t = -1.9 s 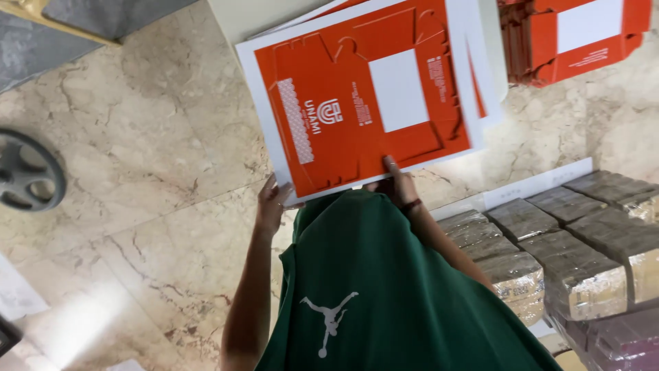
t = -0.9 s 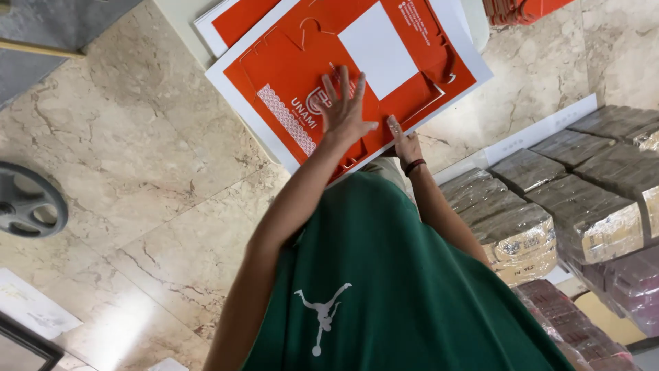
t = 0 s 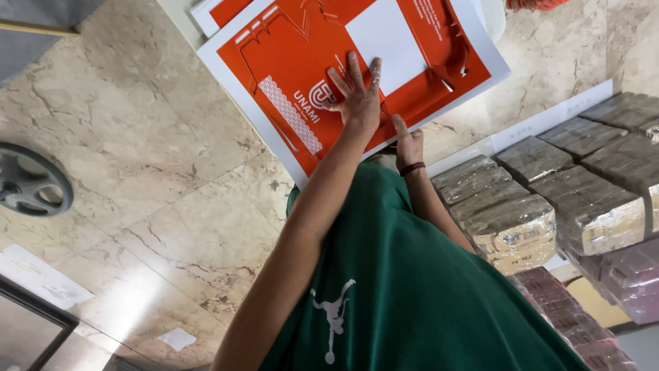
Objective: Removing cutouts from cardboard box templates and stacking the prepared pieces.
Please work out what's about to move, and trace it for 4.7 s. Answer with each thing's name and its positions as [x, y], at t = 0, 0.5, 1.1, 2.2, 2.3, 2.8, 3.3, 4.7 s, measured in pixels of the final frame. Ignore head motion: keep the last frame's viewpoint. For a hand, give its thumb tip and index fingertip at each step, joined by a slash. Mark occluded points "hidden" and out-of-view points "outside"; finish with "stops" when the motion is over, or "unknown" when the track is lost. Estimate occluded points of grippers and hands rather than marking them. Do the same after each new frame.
orange cardboard sheet frame with white border: [352, 70] [352, 72] [385, 70] [421, 94] [423, 99] [430, 119] [436, 125] hidden
left hand: [370, 111]/[374, 58] [372, 106]/[376, 55] [309, 151]/[272, 151] [310, 154]/[281, 151] [307, 155]/[278, 152] [294, 147]/[260, 145] [283, 145]/[248, 140] outside
right hand: [395, 114]/[408, 137] [390, 117]/[388, 117] [472, 49]/[497, 26] [434, 21]/outside [436, 27]/outside outside outside outside

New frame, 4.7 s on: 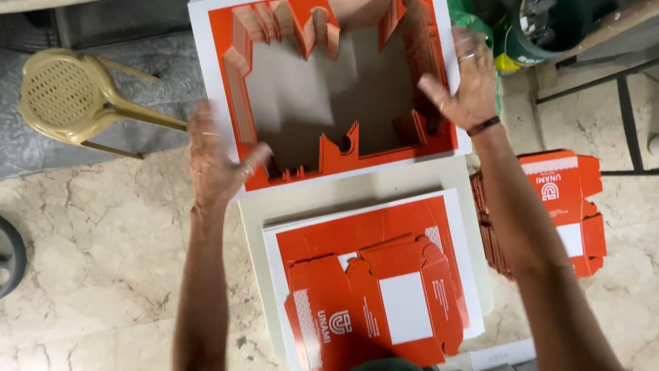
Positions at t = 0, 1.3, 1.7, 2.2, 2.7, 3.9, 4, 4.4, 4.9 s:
orange cardboard sheet frame with white border: [332, 82] [368, 173] stops
orange UNAMI box cutouts: [373, 307] [376, 303] [372, 300] [351, 322] [362, 315] [593, 219] [593, 219] [566, 211] [562, 210]
left hand: [266, 150]/[209, 104] [324, 331]/[286, 317] [319, 335]/[282, 320] [277, 349]/[267, 327] [292, 362]/[285, 332] [513, 211]/[504, 194] [518, 244]/[530, 230] [452, 287]/[455, 276] outside
right hand: [422, 79]/[458, 30] [426, 283]/[444, 258] [425, 268]/[444, 251] [420, 298]/[429, 280] [432, 297]/[438, 283] [572, 296]/[550, 298] [565, 288]/[550, 292] [562, 261]/[564, 269] [554, 333]/[521, 319]

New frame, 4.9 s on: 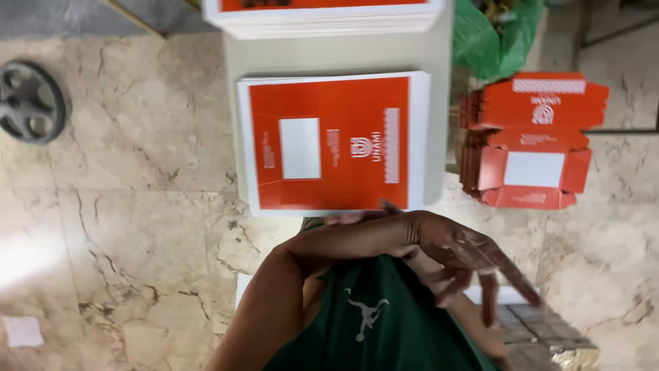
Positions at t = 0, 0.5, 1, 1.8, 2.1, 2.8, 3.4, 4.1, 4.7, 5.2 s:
orange UNAMI die-cut cardboard sheets: [332, 144] [338, 146] [339, 145] [343, 142] [347, 153] [335, 146] [332, 145] [334, 146] [332, 154] [322, 157]
left hand: [481, 260]/[532, 303] [267, 227]/[256, 184] [265, 220]/[252, 181] [273, 158]/[245, 130] [288, 88]/[279, 83] [258, 104]/[235, 76] [271, 179]/[248, 154] [272, 180]/[246, 159] [247, 195]/[240, 181] [282, 187]/[257, 165]
right hand: [455, 200]/[434, 191] [409, 198]/[435, 186] [406, 204]/[427, 195] [417, 191]/[438, 189] [418, 204]/[434, 202] [412, 199]/[426, 199] [410, 192]/[424, 196] [407, 198]/[412, 202] [390, 205]/[392, 213] [393, 207]/[397, 215]

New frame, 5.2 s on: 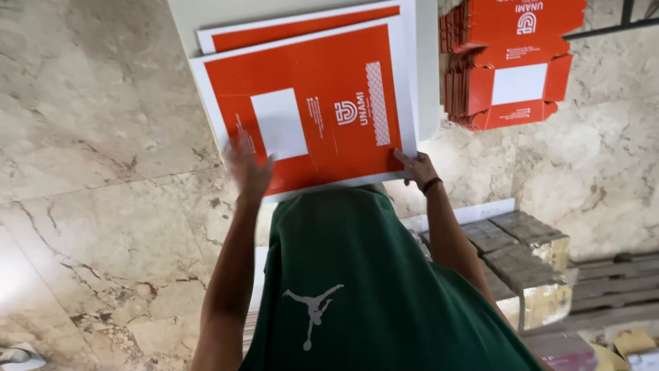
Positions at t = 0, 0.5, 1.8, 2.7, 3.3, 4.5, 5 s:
left hand: [274, 153]/[240, 134] [389, 133]/[356, 80] [327, 78]/[322, 42] [357, 124]/[366, 88] [342, 121]/[365, 103] [349, 161]/[369, 140] [343, 175]/[364, 161]
right hand: [393, 151]/[396, 159] [392, 155]/[398, 168] [376, 98]/[377, 105] [380, 59]/[378, 62] [407, 144]/[398, 144] [379, 169]/[370, 177] [355, 171]/[347, 181]

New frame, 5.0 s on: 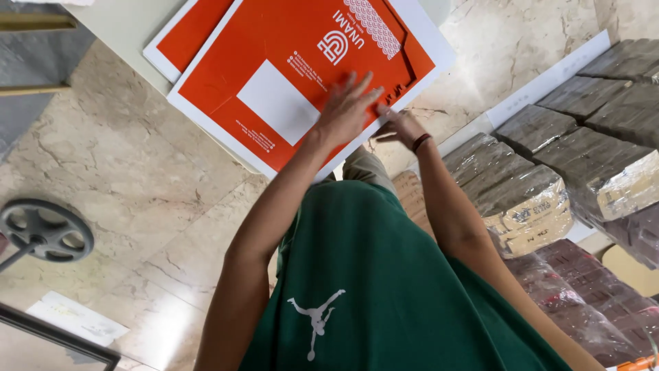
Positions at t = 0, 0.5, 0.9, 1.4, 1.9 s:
orange UNAMI die-cut cardboard sheets: [309, 70] [311, 65] [321, 54] [318, 60] [311, 58]
left hand: [365, 115]/[381, 87] [348, 114]/[381, 78] [340, 134]/[374, 79] [349, 116]/[366, 81] [361, 110]/[377, 45]
right hand: [378, 103]/[377, 119] [378, 91]/[398, 118] [349, 130]/[351, 150] [376, 121]/[362, 124] [358, 107]/[371, 136]

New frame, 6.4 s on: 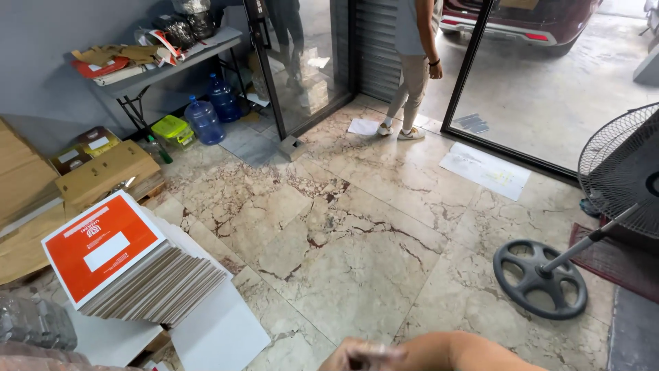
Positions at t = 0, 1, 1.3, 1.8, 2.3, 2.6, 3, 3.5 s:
left hand: outside/[407, 341] outside outside outside outside outside outside outside

